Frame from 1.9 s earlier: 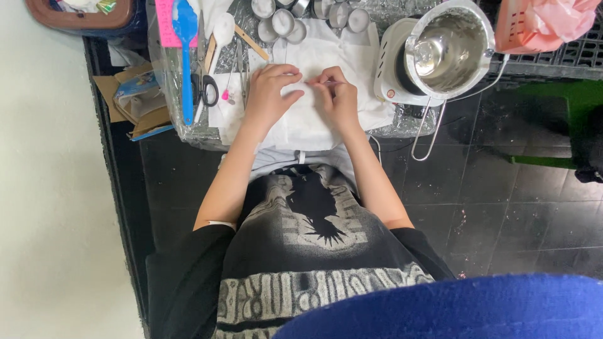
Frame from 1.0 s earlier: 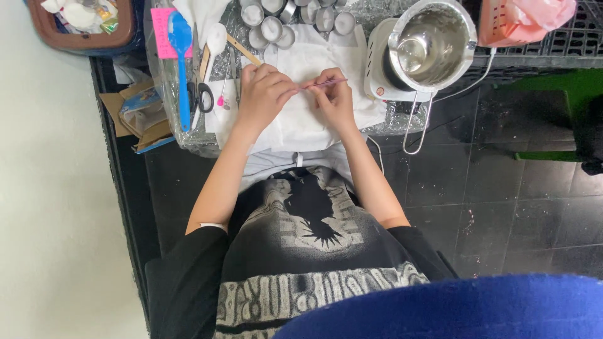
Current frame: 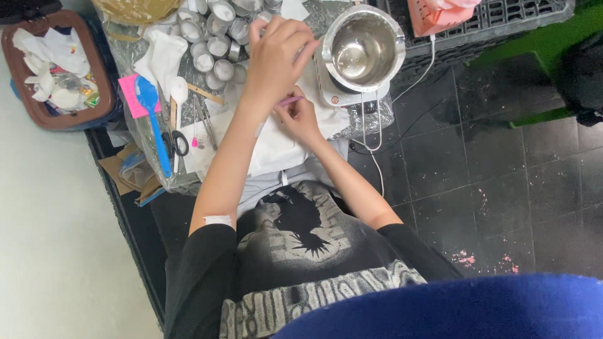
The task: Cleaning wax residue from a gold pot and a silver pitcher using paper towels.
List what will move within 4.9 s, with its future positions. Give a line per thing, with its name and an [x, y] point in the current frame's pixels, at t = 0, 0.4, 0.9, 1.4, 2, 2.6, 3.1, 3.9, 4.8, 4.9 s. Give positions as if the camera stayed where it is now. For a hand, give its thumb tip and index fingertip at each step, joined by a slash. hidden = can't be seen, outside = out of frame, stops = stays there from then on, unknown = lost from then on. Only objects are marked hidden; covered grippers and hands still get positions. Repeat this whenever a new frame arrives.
pink tweezers: [287, 101] [303, 100] [278, 105] [282, 95] [291, 117] [299, 118] [274, 104] [268, 104] stops
left hand: [318, 45]/[310, 45] [248, 104]/[245, 102] [254, 130]/[242, 111] [255, 117]/[252, 114] [279, 85]/[275, 80] [292, 86]/[295, 75] [265, 136]/[263, 130] [352, 145]/[363, 132] [328, 131]/[329, 120] [322, 135]/[322, 124]
right hand: [275, 105]/[280, 93] [289, 103]/[297, 96] [269, 109]/[270, 103] [274, 98]/[278, 92] [283, 120]/[289, 114] [289, 120]/[294, 113] [280, 124]/[282, 108] [380, 109]/[387, 99] [402, 48]/[403, 39] [406, 53]/[406, 43]

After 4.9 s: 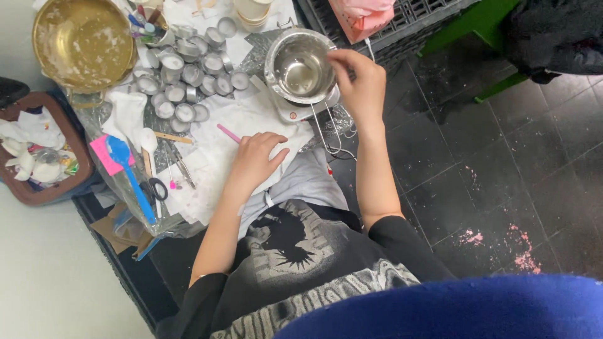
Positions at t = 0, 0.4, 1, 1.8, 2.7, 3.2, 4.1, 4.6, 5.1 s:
left hand: [285, 150]/[283, 141] [254, 167]/[238, 145] [237, 169]/[229, 153] [239, 163]/[239, 162] [159, 164]/[157, 158] [158, 146]/[154, 147] [232, 133]/[229, 125] [235, 163]/[220, 146] [231, 161]/[219, 146]
right hand: [334, 61]/[330, 52] [325, 132]/[344, 109] [307, 139]/[307, 131] [272, 135]/[263, 126] [274, 99]/[269, 92] [259, 154]/[255, 148] [246, 160]/[246, 142] [249, 150]/[249, 143] [252, 151]/[252, 141]

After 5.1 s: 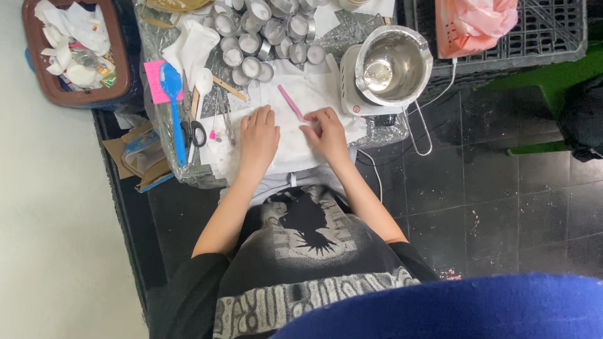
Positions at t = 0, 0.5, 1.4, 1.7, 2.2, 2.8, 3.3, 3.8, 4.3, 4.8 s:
left hand: [277, 130]/[271, 112] [273, 123]/[269, 110] [340, 74]/[334, 69] [366, 68]/[377, 57] [300, 150]/[285, 119] [300, 156]/[293, 121] [291, 152]/[291, 132] [286, 144]/[287, 134] stops
right hand: [303, 128]/[307, 119] [307, 124]/[309, 117] [306, 124]/[313, 115] [308, 127]/[313, 119] [312, 120]/[316, 118] [315, 132]/[317, 119] [313, 138]/[312, 129] [321, 131]/[317, 125] [333, 123]/[330, 113] [335, 124]/[330, 115]

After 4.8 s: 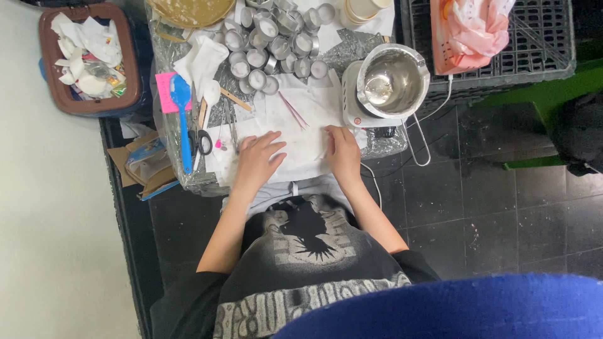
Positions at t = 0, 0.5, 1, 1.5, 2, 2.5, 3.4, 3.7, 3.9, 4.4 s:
silver pitcher with wire handle: [393, 81] [393, 81] [393, 81] [390, 83] [435, 73] [369, 80] [161, 83] [139, 91] [125, 92] [105, 36]
gold pot: [192, 8] [192, 8] [192, 8] [192, 8] [192, 8] [192, 8] [192, 8] outside outside outside
left hand: [284, 156]/[284, 145] [284, 156]/[283, 146] [283, 156]/[282, 145] [283, 153]/[281, 146] [276, 149]/[280, 143] [321, 166]/[330, 159] [204, 149]/[218, 156] [191, 148]/[206, 153] [180, 149]/[196, 154] [159, 94]/[177, 101]
right hand: [332, 138]/[328, 129] [335, 146]/[325, 135] [431, 110]/[438, 99] [399, 152]/[410, 150] [414, 153]/[430, 158] [356, 161]/[369, 164] [225, 30]/[209, 7] [209, 33]/[198, 31] [203, 13]/[192, 10] outside

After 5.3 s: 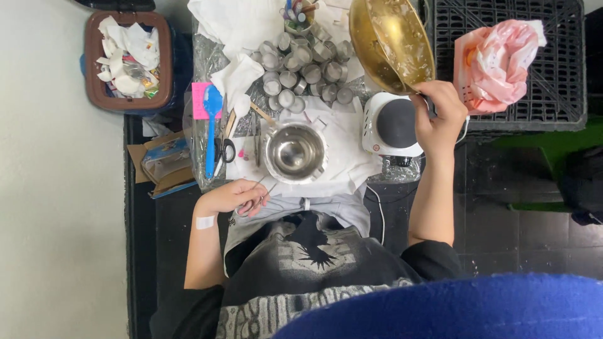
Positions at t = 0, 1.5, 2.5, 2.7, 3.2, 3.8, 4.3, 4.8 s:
silver pitcher with wire handle: [295, 153] [327, 161] stops
gold pot: [392, 43] [348, 82] [354, 82] [361, 80] [371, 78] [387, 76] [382, 79] [377, 77]
torn white paper towel: hidden [318, 109] [316, 118] [309, 112] [299, 99] [320, 113] [343, 120] [349, 134]
left hand: [262, 189]/[262, 203] [297, 123]/[296, 122] [313, 117]/[306, 102] [299, 115]/[291, 102] [308, 116]/[276, 75] [306, 100]/[312, 91] [353, 115]/[335, 97] [344, 114]/[349, 103]
right hand: [414, 95]/[418, 87] [388, 133]/[393, 123] [391, 132]/[394, 115] [399, 130]/[400, 113] [407, 130]/[407, 115] [414, 138]/[417, 120] [409, 143]/[413, 130] [406, 142]/[409, 131]

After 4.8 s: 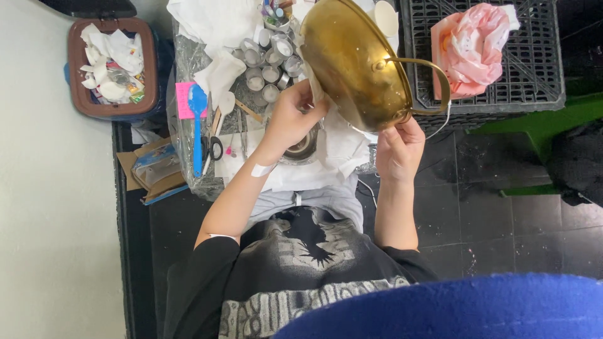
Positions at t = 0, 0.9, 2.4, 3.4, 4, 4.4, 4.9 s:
silver pitcher with wire handle: [301, 143] [301, 143] [301, 143] [301, 143] [301, 143] [301, 143] [260, 73]
gold pot: [356, 64] [378, 61] [380, 85] [391, 94] [380, 99] stops
torn white paper towel: [332, 122] [317, 49] [319, 105] [204, 100] [267, 129] [392, 69] [409, 75]
left hand: [325, 103]/[329, 92] [334, 113]/[336, 97] [316, 78]/[314, 74] [161, 89]/[155, 84] [219, 95]/[221, 89] [284, 162]/[257, 124] [241, 132]/[235, 125]
right hand: [388, 127]/[390, 116] [397, 124]/[400, 113] [420, 133]/[419, 119] [393, 140]/[391, 134] [331, 149]/[341, 120] [395, 81]/[396, 70] [412, 91]/[414, 77]

